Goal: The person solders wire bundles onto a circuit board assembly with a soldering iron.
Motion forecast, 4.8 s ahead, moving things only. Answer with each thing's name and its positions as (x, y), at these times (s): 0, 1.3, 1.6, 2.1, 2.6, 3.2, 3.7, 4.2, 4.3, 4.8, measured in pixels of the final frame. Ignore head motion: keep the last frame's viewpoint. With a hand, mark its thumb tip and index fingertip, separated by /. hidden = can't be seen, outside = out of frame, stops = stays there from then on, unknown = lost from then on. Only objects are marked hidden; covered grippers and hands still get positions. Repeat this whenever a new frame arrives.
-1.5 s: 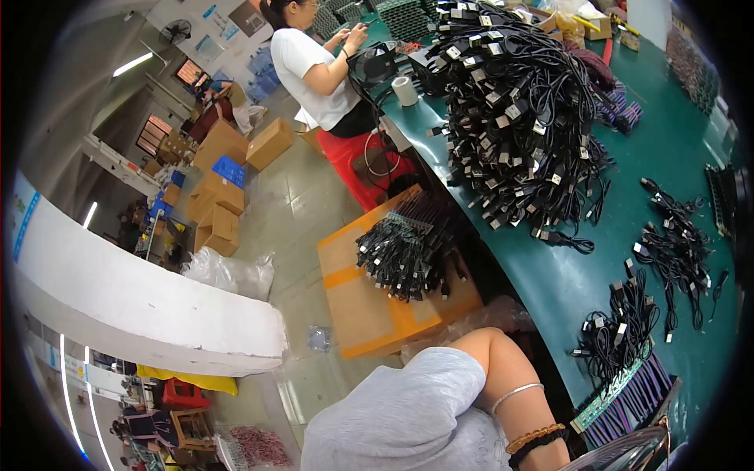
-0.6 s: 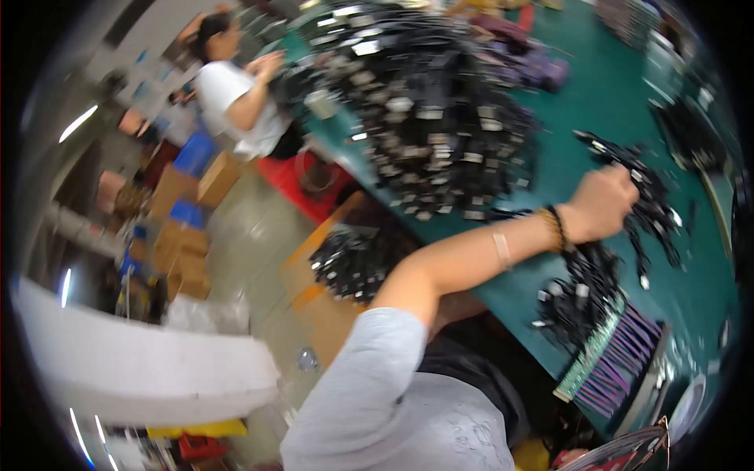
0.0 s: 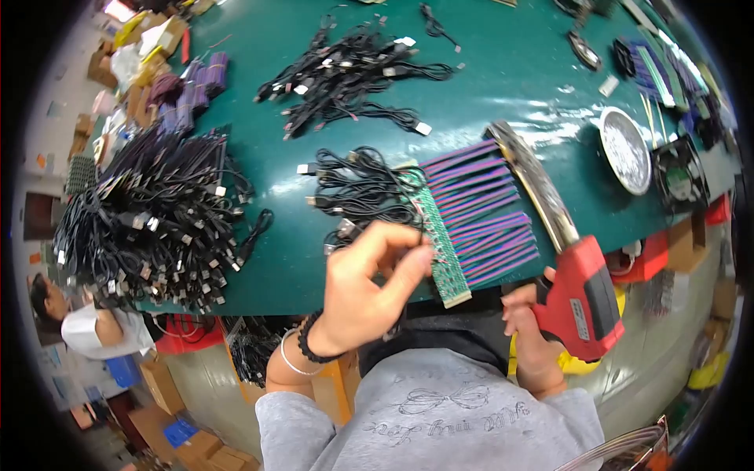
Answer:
red soldering gun: (571, 277) (563, 289) (578, 345) (556, 364) (560, 366) (569, 350) (572, 353) (562, 373) (556, 370) (545, 366)
coiled black USB cable: (395, 288) (390, 284) (347, 294) (343, 296) (341, 295) (347, 286) (339, 283) stops
left hand: (424, 256)/(416, 241) (433, 288)/(431, 283) (432, 273)/(427, 273) (428, 274)/(426, 272) (428, 275)/(426, 273) (431, 278)/(441, 270) (436, 278)/(433, 276) (436, 280)/(433, 277) stops
right hand: (511, 313)/(537, 262) (501, 331)/(513, 306) (578, 422)/(554, 344) (536, 410)/(539, 396) (539, 404)/(542, 400) (570, 409)/(547, 341) (570, 414)/(545, 344) (540, 433)/(542, 405) (537, 424)/(538, 392) (535, 415)/(535, 379)

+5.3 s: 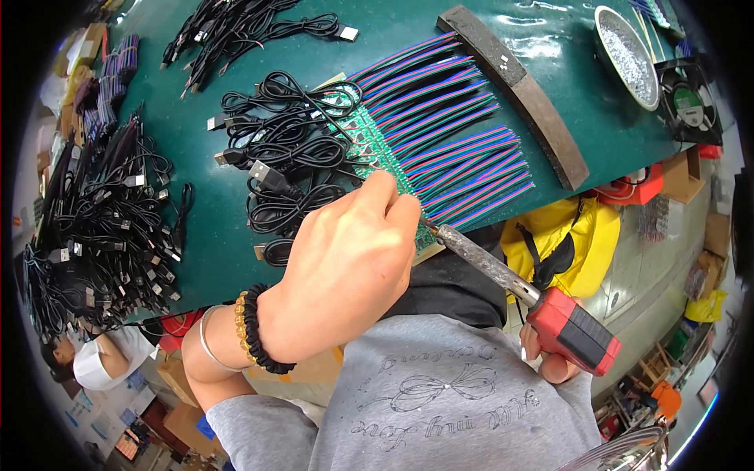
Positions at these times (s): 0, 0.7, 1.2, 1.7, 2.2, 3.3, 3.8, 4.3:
red soldering gun: (554, 313) (587, 310) (677, 185) (655, 214) (613, 216) (547, 233) (533, 246) (527, 228)
coiled black USB cable: (278, 251) (278, 250) (277, 224) (327, 250) stops
coiled black USB cable: (309, 26) (309, 26) (309, 26) (307, 33) (320, 113) (444, 302) (435, 291) (433, 285)
left hand: (395, 236)/(395, 228) (398, 231)/(396, 229) (384, 220)/(375, 230) (279, 40)/(273, 32) (315, 105)/(325, 96) (447, 311)/(442, 294) (448, 288)/(434, 291) (443, 282)/(429, 285)
right hand: (542, 352)/(537, 341) (575, 377)/(556, 329) (660, 212)/(653, 180) (640, 271)/(631, 201) (541, 245)/(575, 194) (465, 302)/(462, 283) (455, 286)/(459, 281) (456, 277)/(452, 263)

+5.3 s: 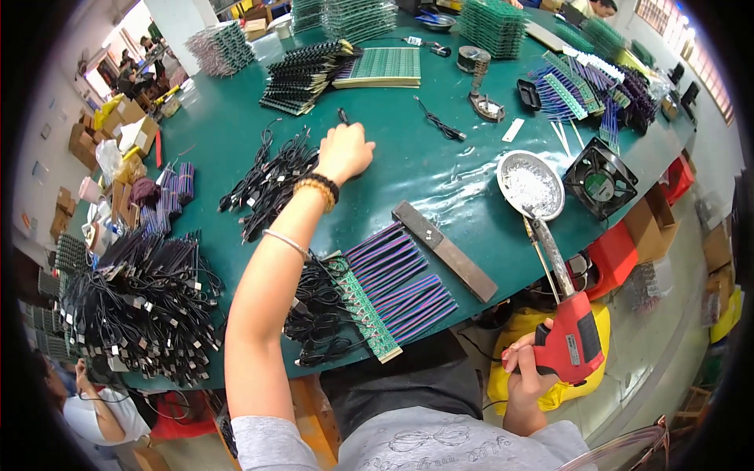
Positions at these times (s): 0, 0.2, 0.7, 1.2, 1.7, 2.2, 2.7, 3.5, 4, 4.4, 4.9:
red soldering gun: (571, 321) (559, 315) (546, 308) (478, 301) (475, 312) (462, 334) (440, 358) (459, 329) (437, 354) (440, 352) (447, 336)
coiled black USB cable: (343, 118) (360, 139) (378, 120) (402, 345) (385, 365) (385, 369) (380, 375) (376, 375) (380, 377) stops
left hand: (372, 143)/(361, 134) (359, 143)/(359, 132) (375, 128)/(373, 124) (410, 349)/(406, 342) (402, 363)/(396, 359) (401, 368)/(394, 366) (400, 370)/(398, 368) (393, 371)/(390, 367) (396, 376)/(394, 372) (399, 382)/(393, 373) (397, 374)/(391, 369)
right hand: (525, 347)/(549, 316) (514, 343)/(536, 310) (499, 338)/(524, 303) (422, 347)/(421, 329) (424, 357)/(434, 323) (415, 372)/(413, 353) (417, 365)/(423, 353) (421, 365)/(427, 333) (413, 370)/(410, 362) (414, 373)/(416, 358) (410, 371)/(408, 361)

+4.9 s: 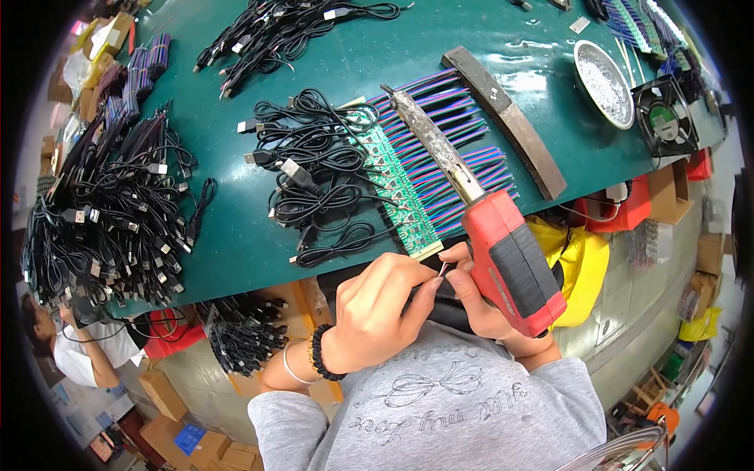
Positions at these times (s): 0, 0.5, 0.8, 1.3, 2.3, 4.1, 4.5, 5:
red soldering gun: (498, 235) (506, 223) (571, 222) (580, 325) (521, 276) (559, 318) (549, 318) (564, 299)
coiled black USB cable: (426, 283) (427, 289) (410, 270) (404, 240) (437, 297) (404, 232) stops
left hand: (430, 280)/(425, 274) (434, 281)/(430, 276) (422, 259)/(415, 258) (406, 239)/(401, 238) (443, 298)/(443, 287) (401, 233)/(399, 230) (402, 232)/(400, 229) (409, 233)/(400, 232)
right hand: (444, 276)/(444, 262) (443, 279)/(445, 258) (502, 267)/(520, 214) (590, 397)/(553, 347) (462, 308)/(482, 258) (534, 360)/(529, 357) (540, 338)/(535, 345) (560, 345)/(536, 310)

